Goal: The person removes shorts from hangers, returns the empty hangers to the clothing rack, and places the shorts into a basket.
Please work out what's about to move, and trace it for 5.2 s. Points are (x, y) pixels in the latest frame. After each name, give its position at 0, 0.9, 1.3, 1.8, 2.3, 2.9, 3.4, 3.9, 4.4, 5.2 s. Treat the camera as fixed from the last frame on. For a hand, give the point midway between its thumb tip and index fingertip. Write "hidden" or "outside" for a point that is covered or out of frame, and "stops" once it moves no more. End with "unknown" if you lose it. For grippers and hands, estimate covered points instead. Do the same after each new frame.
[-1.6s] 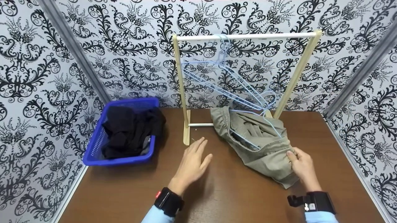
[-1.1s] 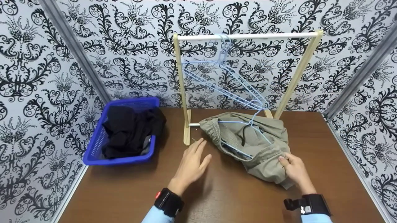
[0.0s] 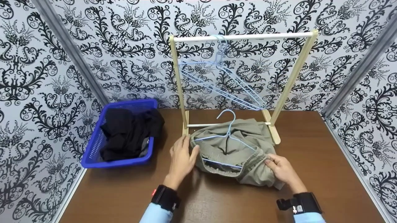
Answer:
left hand: (195, 142) (192, 141) (192, 141) (188, 141) (188, 141) (184, 139) (183, 136) (180, 136) (179, 134) (182, 136)

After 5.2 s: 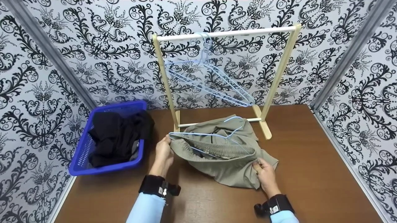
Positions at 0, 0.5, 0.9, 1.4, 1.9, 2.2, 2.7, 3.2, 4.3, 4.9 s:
left hand: (173, 137) (175, 144) (178, 146) (181, 143) (177, 134) (186, 133) (201, 136) (203, 138) (202, 141) (194, 137)

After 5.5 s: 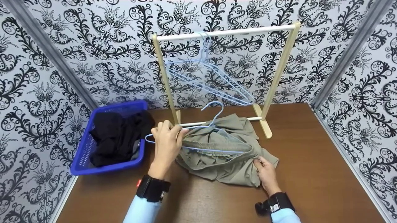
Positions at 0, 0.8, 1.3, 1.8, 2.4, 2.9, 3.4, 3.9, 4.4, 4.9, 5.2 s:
light blue wire hanger: (207, 139) (208, 138) (216, 142) (222, 142) (234, 139) (247, 128) (257, 116) (269, 102) (278, 89) (273, 76) (268, 71)
left hand: (186, 132) (186, 132) (195, 136) (202, 137) (207, 132) (201, 127) (200, 130) (200, 132) stops
right hand: (255, 159) (258, 154) (263, 145) (262, 149) (274, 150) (282, 147) (287, 141) (297, 131) (309, 119) (309, 105) (303, 99)

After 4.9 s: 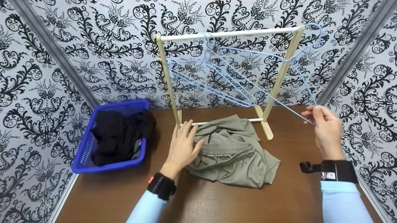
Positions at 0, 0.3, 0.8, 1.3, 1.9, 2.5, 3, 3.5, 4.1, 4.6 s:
light blue wire hanger: (277, 78) (272, 73) (263, 68) (257, 73) (252, 76) stops
left hand: (201, 133) (200, 134) (199, 136) (199, 136) (200, 136) (203, 135) (211, 138) (216, 142) (222, 148) (225, 154)
right hand: (311, 108) (306, 102) (301, 94) (298, 94) (299, 93) (300, 99) (305, 110) (281, 125) (263, 138) (255, 145)

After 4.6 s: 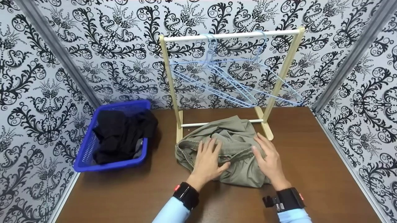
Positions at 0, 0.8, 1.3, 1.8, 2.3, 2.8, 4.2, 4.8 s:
olive khaki shorts: (228, 152) (227, 152) (226, 152) (226, 151) (223, 152) (217, 155) (203, 152) (190, 141)
left hand: (226, 154) (227, 157) (228, 156) (228, 157) (226, 163) (213, 167) (198, 155) (185, 148)
right hand: (256, 145) (251, 148) (248, 150) (245, 149) (243, 149) (239, 151) (234, 153) (234, 154)

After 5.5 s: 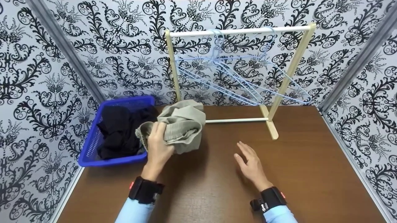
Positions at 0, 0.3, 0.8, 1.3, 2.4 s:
olive khaki shorts: (176, 126) (166, 123) (145, 116) (129, 117) (120, 128)
left hand: (171, 135) (161, 132) (142, 125) (129, 124) (137, 135)

